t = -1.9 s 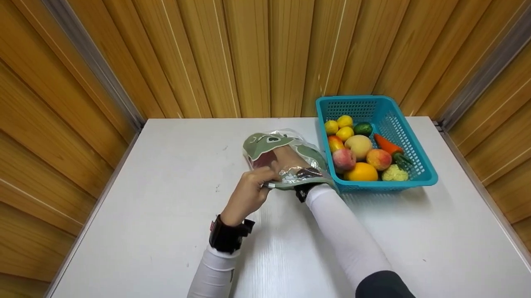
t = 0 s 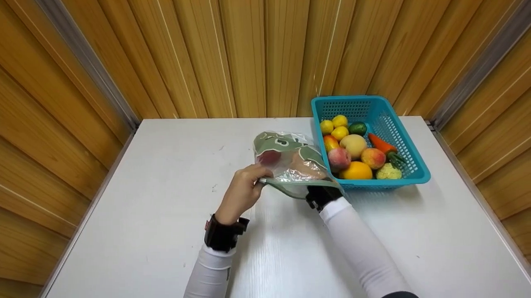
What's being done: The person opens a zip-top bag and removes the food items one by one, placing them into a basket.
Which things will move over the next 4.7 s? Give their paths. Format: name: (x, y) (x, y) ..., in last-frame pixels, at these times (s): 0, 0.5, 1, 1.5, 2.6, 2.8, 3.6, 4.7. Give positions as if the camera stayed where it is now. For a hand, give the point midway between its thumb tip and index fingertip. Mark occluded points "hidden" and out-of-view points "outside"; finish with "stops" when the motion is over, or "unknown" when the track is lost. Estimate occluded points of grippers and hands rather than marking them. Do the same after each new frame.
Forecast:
red and yellow mango: hidden hidden hidden (303, 182) (313, 194) (318, 197) (357, 184) (377, 136)

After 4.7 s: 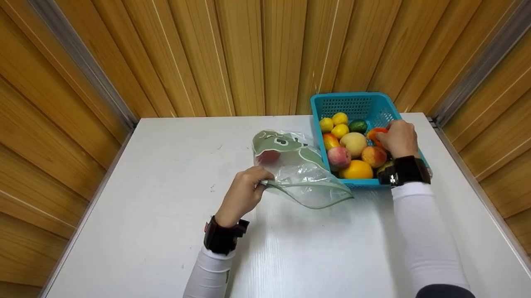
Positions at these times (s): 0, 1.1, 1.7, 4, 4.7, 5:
right hand: (387, 137) (363, 138) (330, 177) unknown

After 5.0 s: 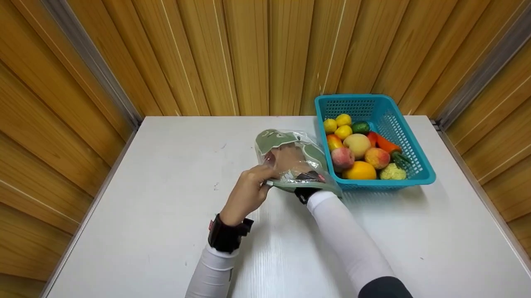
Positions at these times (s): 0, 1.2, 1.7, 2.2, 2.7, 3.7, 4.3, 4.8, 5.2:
red bell pepper: (273, 156) (294, 161) (298, 170) (302, 179) (306, 189) (313, 196) (324, 202) (334, 201) (346, 195)
right hand: (274, 162) (295, 164) unknown

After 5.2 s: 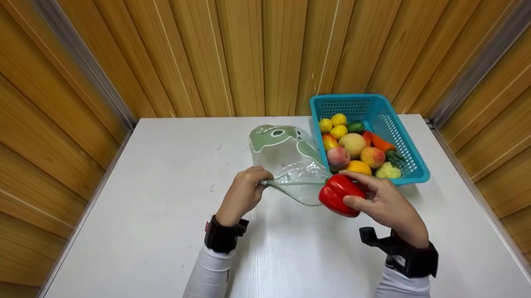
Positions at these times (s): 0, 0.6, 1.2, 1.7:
red bell pepper: (342, 195) (359, 166) (377, 122) (374, 130)
right hand: (347, 187) (368, 156) (385, 116) (381, 124)

